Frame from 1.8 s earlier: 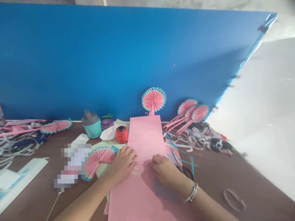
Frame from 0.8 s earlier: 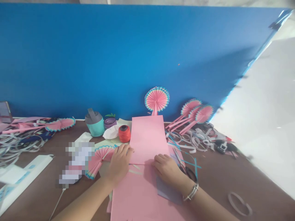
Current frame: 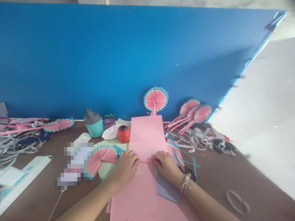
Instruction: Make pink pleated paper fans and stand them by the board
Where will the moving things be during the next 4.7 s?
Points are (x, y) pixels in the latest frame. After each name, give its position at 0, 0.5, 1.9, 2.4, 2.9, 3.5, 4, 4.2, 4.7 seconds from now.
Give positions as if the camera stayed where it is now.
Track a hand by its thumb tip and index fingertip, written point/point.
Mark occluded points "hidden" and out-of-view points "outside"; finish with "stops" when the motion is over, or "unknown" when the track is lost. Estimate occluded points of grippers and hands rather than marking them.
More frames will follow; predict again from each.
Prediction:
left hand: (137, 159)/(138, 164) (136, 158)/(138, 161) (127, 168)/(133, 169) (135, 166)/(138, 168) (137, 158)/(139, 162) (140, 164)/(143, 163) (128, 167)/(134, 168) (126, 167)/(131, 167) (131, 164)/(134, 166)
right hand: (154, 160)/(154, 163) (157, 158)/(156, 161) (167, 163)/(165, 166) (158, 164)/(159, 166) (158, 160)/(157, 162) (154, 165)/(151, 164) (164, 168)/(163, 171) (164, 168)/(162, 170) (156, 165)/(157, 167)

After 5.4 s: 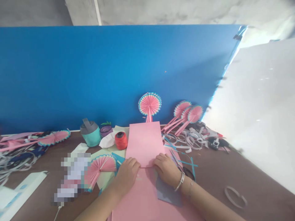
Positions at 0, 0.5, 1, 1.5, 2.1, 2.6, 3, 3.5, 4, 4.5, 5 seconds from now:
left hand: (137, 168)/(140, 171) (139, 163)/(141, 167) (135, 173)/(139, 170) (126, 172)/(132, 173) (135, 169)/(137, 172) (136, 164)/(139, 169) (137, 164)/(139, 168) (136, 172)/(143, 167) (128, 174)/(132, 172) (127, 173)/(132, 173) (131, 168)/(135, 171)
right hand: (154, 165)/(154, 168) (154, 165)/(153, 167) (155, 174)/(156, 177) (163, 167)/(161, 166) (156, 168)/(156, 170) (158, 164)/(156, 167) (156, 163)/(156, 167) (153, 172)/(149, 168) (164, 173)/(160, 175) (164, 169)/(162, 171) (162, 166)/(161, 168)

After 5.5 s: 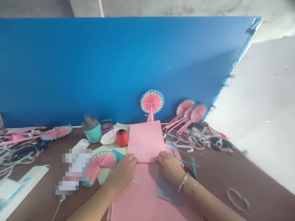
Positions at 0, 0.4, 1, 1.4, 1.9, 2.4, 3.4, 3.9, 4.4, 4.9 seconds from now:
pink paper sheet: (146, 142) (148, 141) (141, 141) (125, 142) (142, 146) (126, 133) (128, 122) (133, 125) stops
black-handled scissors: (184, 168) (184, 168) (184, 168) (184, 168) (182, 164) (180, 155) (155, 171) (150, 174) stops
left hand: (134, 164)/(137, 167) (132, 159)/(136, 160) (147, 152)/(146, 168) (135, 152)/(135, 158) (139, 154)/(136, 154) (123, 150)/(124, 149) (116, 141)/(118, 146) (120, 143)/(121, 149) stops
right hand: (158, 161)/(158, 164) (161, 158)/(159, 160) (159, 159)/(156, 160) (174, 158)/(175, 162) (181, 168)/(179, 164) (182, 152)/(173, 149) (159, 181)/(155, 175) (151, 183)/(147, 174) stops

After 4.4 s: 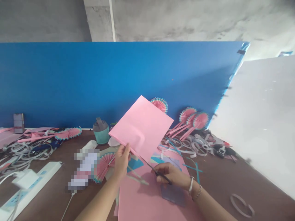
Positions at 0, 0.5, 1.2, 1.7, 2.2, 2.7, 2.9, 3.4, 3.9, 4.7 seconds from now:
pink paper sheet: (142, 128) (141, 128) (141, 128) (140, 128) (142, 129) (142, 129) (143, 130) (145, 131) (148, 132) (147, 136)
left hand: (130, 143)/(129, 150) (130, 143)/(130, 149) (130, 143)/(130, 149) (130, 143)/(130, 149) (131, 144)/(131, 149) (131, 144)/(132, 148) (132, 143)/(133, 149) (135, 145)/(135, 151) (136, 146)/(136, 153) (138, 147)/(140, 148)

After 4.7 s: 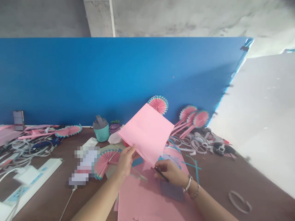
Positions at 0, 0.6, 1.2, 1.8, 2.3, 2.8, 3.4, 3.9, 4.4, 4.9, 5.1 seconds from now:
pink paper sheet: (147, 133) (145, 146) (145, 144) (146, 145) (147, 143) (147, 142) (147, 142) (149, 143) stops
left hand: (138, 145)/(140, 146) (139, 146)/(141, 148) (136, 144)/(136, 150) (138, 145)/(138, 152) (138, 145)/(139, 151) (140, 146)/(140, 152) (136, 144)/(135, 150) stops
right hand: (154, 177)/(153, 174) (154, 176)/(154, 174) (153, 178)/(152, 173) (157, 178)/(154, 173) (160, 178)/(153, 173) (160, 176)/(152, 173) (159, 177)/(152, 173) (155, 176)/(150, 173) stops

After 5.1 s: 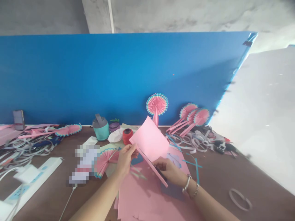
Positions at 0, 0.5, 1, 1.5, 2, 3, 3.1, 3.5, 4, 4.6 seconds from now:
pink paper sheet: (150, 142) (152, 143) (152, 143) (154, 144) (154, 145) (156, 145) (156, 145) (157, 144) (162, 140) (162, 140)
left hand: (137, 144)/(137, 151) (139, 144)/(138, 152) (138, 144)/(137, 150) (140, 145)/(138, 152) (142, 146)/(140, 153) (140, 146)/(139, 151) (140, 146)/(140, 151) (140, 146)/(141, 149) (141, 146)/(141, 151) (143, 148)/(143, 154)
right hand: (154, 175)/(150, 173) (154, 174)/(150, 171) (155, 174)/(150, 171) (154, 174)/(150, 172) (154, 175)/(150, 171) (153, 175)/(151, 171) (153, 175)/(152, 171) (157, 172)/(155, 169) (154, 173)/(151, 170) (153, 172)/(150, 170)

